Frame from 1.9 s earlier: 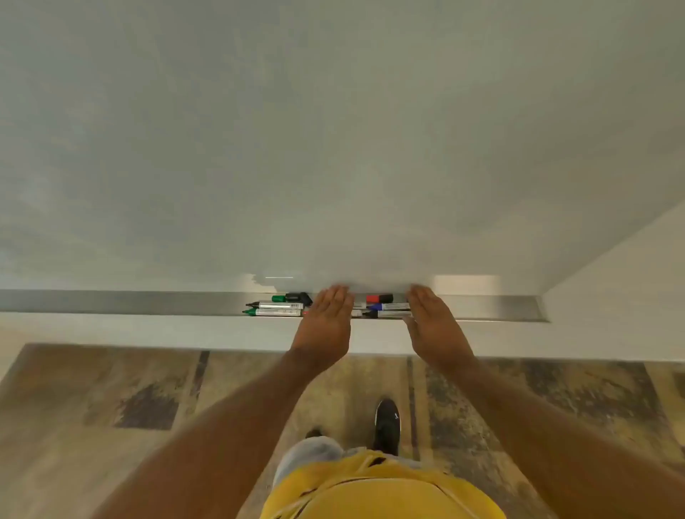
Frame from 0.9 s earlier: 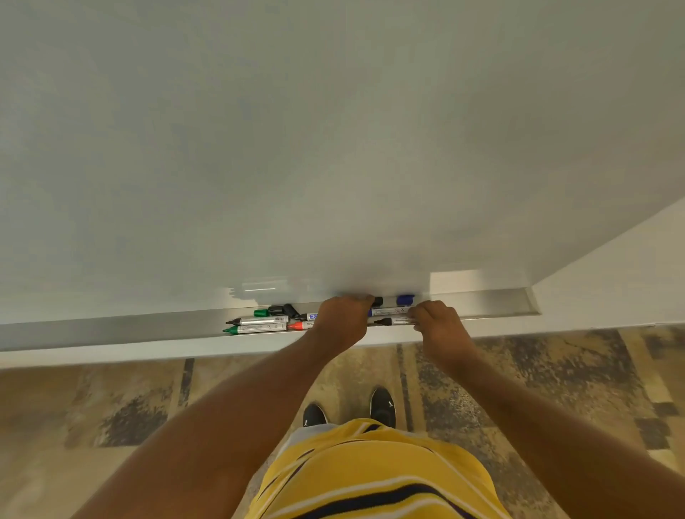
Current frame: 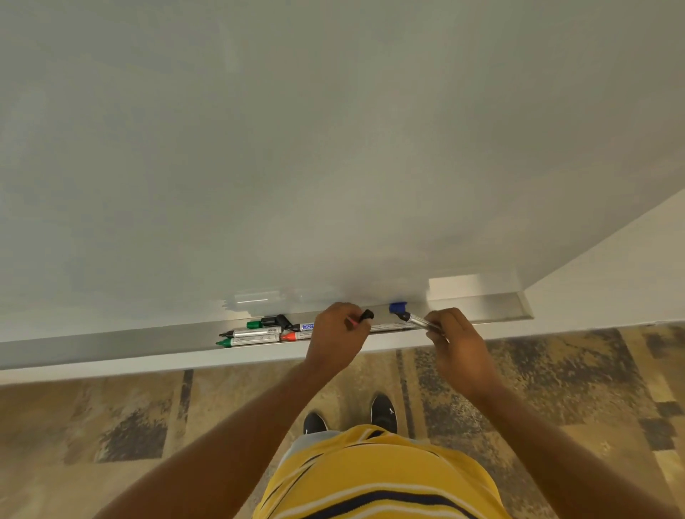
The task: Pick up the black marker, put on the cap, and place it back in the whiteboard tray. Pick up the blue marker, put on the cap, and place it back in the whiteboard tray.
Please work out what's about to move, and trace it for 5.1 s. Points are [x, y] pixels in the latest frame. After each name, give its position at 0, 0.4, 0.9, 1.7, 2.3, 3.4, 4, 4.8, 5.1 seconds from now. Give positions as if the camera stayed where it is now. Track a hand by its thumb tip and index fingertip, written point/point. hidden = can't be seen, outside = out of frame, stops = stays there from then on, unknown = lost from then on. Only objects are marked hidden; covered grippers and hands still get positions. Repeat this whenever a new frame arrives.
black marker: [423, 323] [394, 315] [382, 310] [379, 307] [385, 320] [392, 326] stops
black marker cap: [366, 316] [347, 308] [353, 308] [356, 309] [365, 320] hidden hidden hidden [363, 329]
blue marker: [387, 326] [387, 326] [387, 326] [387, 326] [387, 326] [415, 326] [440, 325] [417, 302] [388, 292]
blue marker cap: [397, 307] [397, 307] [397, 307] [397, 307] [397, 307] [397, 307] [404, 308] [375, 304] [349, 299]
left hand: [368, 319]/[366, 320] [340, 309]/[343, 304] [339, 306]/[344, 302] [341, 306]/[349, 308] [336, 322]/[345, 326] [371, 324]/[376, 315] [383, 318]/[389, 310] [370, 309]/[378, 307] [337, 300]/[347, 292]
right hand: [433, 333]/[427, 324] [407, 327]/[399, 310] [398, 319]/[388, 303] [403, 314]/[388, 299] [411, 331]/[398, 316] [429, 338]/[425, 325] [447, 336]/[445, 326] [428, 313]/[422, 296] [410, 298]/[402, 282]

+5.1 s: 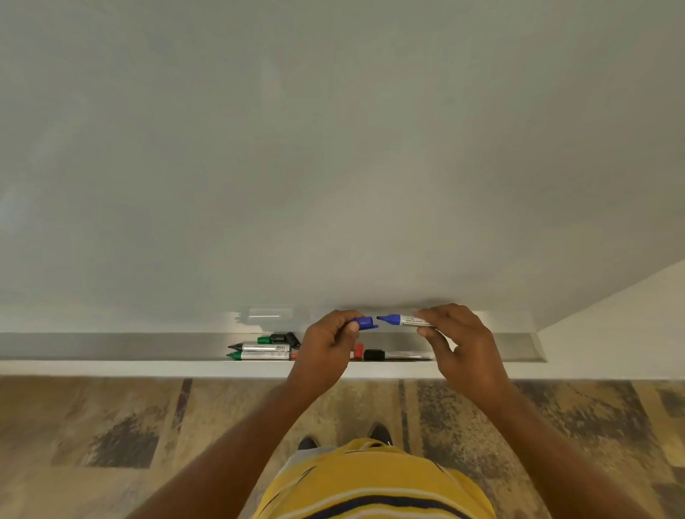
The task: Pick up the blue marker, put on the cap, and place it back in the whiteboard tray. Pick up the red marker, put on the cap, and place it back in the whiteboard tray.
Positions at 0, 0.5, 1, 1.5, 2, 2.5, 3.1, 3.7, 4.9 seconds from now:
blue marker: [409, 321] [395, 322] [390, 323] [396, 341] [384, 342] [384, 348] stops
blue marker cap: [365, 323] [370, 322] [369, 323] [376, 342] [369, 341] [364, 347] stops
red marker: [311, 355] [311, 355] [311, 355] [311, 355] [311, 355] [302, 358] [314, 348] [380, 338] [345, 329]
red marker cap: [359, 351] [359, 351] [359, 351] [359, 351] [359, 351] hidden hidden [359, 356] [305, 334]
left hand: [352, 323]/[363, 316] [354, 322]/[367, 313] [353, 319]/[363, 312] [323, 367]/[330, 365] [306, 371]/[314, 367] [296, 368]/[304, 360] [297, 360]/[305, 356] [352, 355]/[360, 344] [310, 339]/[307, 340]
right hand: [425, 328]/[419, 312] [414, 326]/[405, 311] [412, 330]/[399, 315] [416, 351]/[406, 335] [402, 354]/[390, 337] [344, 369]/[333, 355] [357, 356]/[345, 346] [399, 350]/[395, 340] [391, 332]/[372, 315]

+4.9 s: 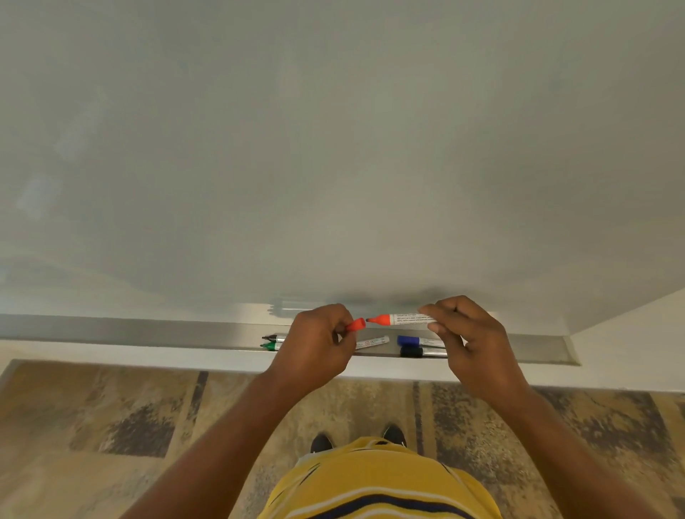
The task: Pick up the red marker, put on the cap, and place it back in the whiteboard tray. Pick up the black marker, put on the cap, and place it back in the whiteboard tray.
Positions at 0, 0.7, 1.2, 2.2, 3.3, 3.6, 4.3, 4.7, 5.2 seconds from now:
red marker: [404, 319] [390, 312] [376, 322] [367, 350] stops
red marker cap: [356, 324] [363, 316] [352, 322] [345, 349] stops
black marker with blue label: [366, 344] [366, 344] [366, 344] [353, 340] [380, 326] [382, 323] [373, 310] [368, 310] [362, 303]
black marker cap: hidden hidden hidden hidden [334, 333] [337, 328] [324, 309] [338, 311] [333, 304]
left hand: [358, 330]/[356, 331] [351, 317]/[362, 309] [343, 321]/[353, 321] [334, 354]/[342, 344] [323, 338]/[322, 338] [336, 330]/[333, 329] [314, 310]/[326, 304] [324, 311]/[336, 306] [327, 303]/[341, 303]
right hand: [438, 327]/[421, 308] [420, 318]/[405, 299] [399, 329]/[387, 314] [384, 356]/[373, 342] [401, 338]/[399, 337] [403, 338]/[400, 337] [402, 319]/[390, 307] [396, 315]/[384, 302] [389, 306]/[376, 295]

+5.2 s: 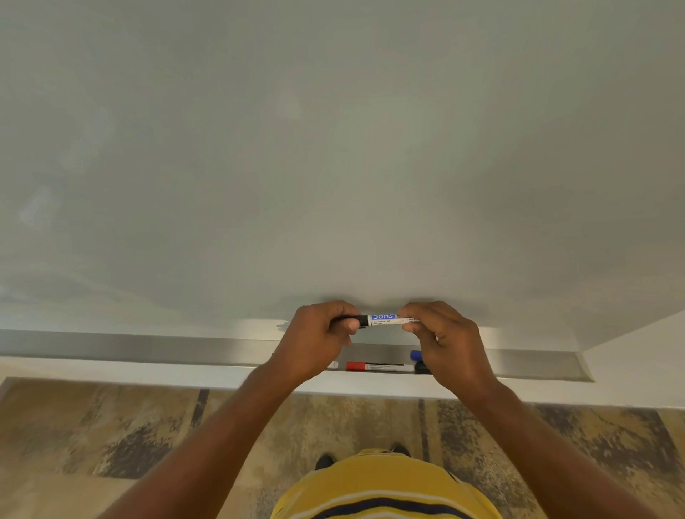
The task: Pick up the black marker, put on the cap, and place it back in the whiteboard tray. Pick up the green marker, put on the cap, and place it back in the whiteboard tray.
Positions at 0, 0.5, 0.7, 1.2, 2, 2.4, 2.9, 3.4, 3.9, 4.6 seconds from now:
black marker with blue label: [385, 320] [375, 344] [376, 348] [384, 360] [376, 360] stops
black marker cap: [358, 321] hidden hidden hidden hidden hidden [343, 359] stops
green marker: [298, 364] [298, 364] [298, 364] [298, 364] [298, 364] [298, 364] [298, 364] [300, 368] [349, 375] [355, 355]
left hand: [349, 320]/[362, 320] [351, 353]/[354, 346] [356, 355]/[358, 347] [352, 363]/[364, 354] [356, 363]/[363, 355] [296, 369]/[308, 357] [271, 365]/[283, 355] [285, 361]/[297, 348] [292, 361]/[304, 353] [312, 352]/[314, 348]
right hand: [410, 323]/[398, 312] [464, 366]/[445, 345] [459, 376]/[440, 353] [465, 373]/[444, 352] [445, 368]/[427, 348] [350, 370]/[336, 358] [329, 378]/[320, 368] [333, 378]/[323, 363] [374, 402]/[367, 380] [375, 363]/[371, 355]

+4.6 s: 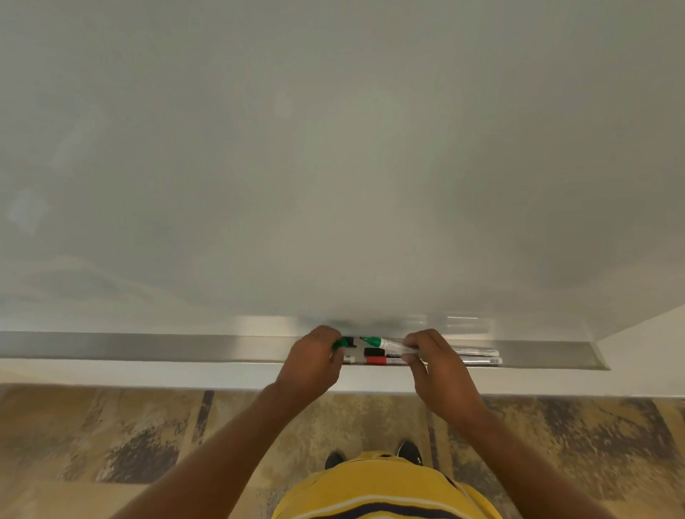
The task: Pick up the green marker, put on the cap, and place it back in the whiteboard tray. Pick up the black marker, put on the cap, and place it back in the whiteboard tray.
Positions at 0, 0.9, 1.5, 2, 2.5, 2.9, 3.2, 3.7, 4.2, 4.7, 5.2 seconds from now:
green marker: [393, 346] [364, 322] [325, 316] [300, 337] [306, 356] [323, 358] [348, 358] stops
green marker cap: [340, 342] [345, 322] [303, 320] [288, 341] [297, 353] hidden hidden hidden hidden hidden hidden
black marker with blue label: [351, 360] [351, 360] [351, 360] [316, 360] [346, 372] [372, 357] [392, 347] [405, 345] [400, 311] [389, 315] [385, 313]
black marker cap: [350, 341] [350, 341] [350, 341] [350, 341] [350, 341] [350, 341] [350, 341] [355, 340] [349, 320] [359, 318] [357, 315]
left hand: [342, 346]/[342, 342] [329, 323]/[341, 314] [300, 323]/[311, 315] [280, 345]/[292, 341] [285, 359]/[298, 358] [306, 359]/[317, 354] [334, 347]/[339, 346] [351, 343]/[346, 344] [345, 328]/[349, 314] [348, 325]/[353, 310] [344, 318]/[351, 308]
right hand: [407, 355]/[403, 347] [395, 322]/[387, 310] [363, 324]/[364, 301] [343, 368]/[333, 359] [375, 389]/[357, 369] [395, 381]/[382, 360] [417, 374]/[405, 353] [426, 364]/[416, 347] [431, 322]/[416, 301] [419, 322]/[401, 302] [420, 317]/[402, 297]

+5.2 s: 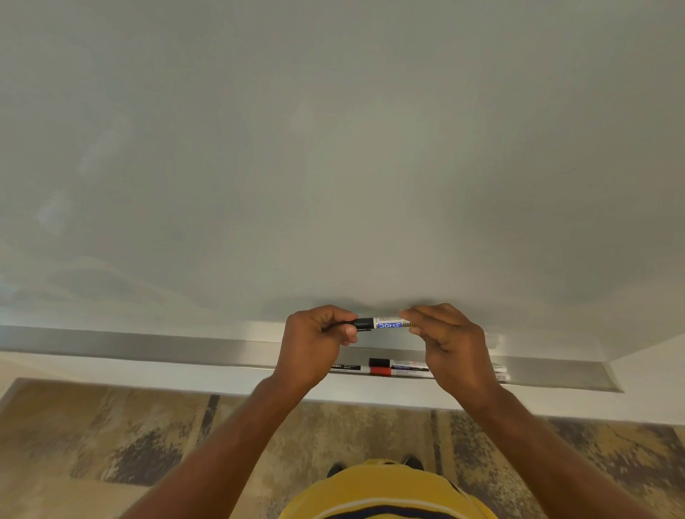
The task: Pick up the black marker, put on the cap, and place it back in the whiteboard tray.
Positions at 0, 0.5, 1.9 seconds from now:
black marker with blue label: [390, 323] [355, 342] [345, 360]
black marker cap: [362, 324] [325, 341] [325, 359]
left hand: [349, 327]/[356, 317] [320, 345]/[332, 340] [317, 364]/[323, 364]
right hand: [425, 329]/[407, 308] [417, 343]/[408, 318] [485, 382]/[463, 357]

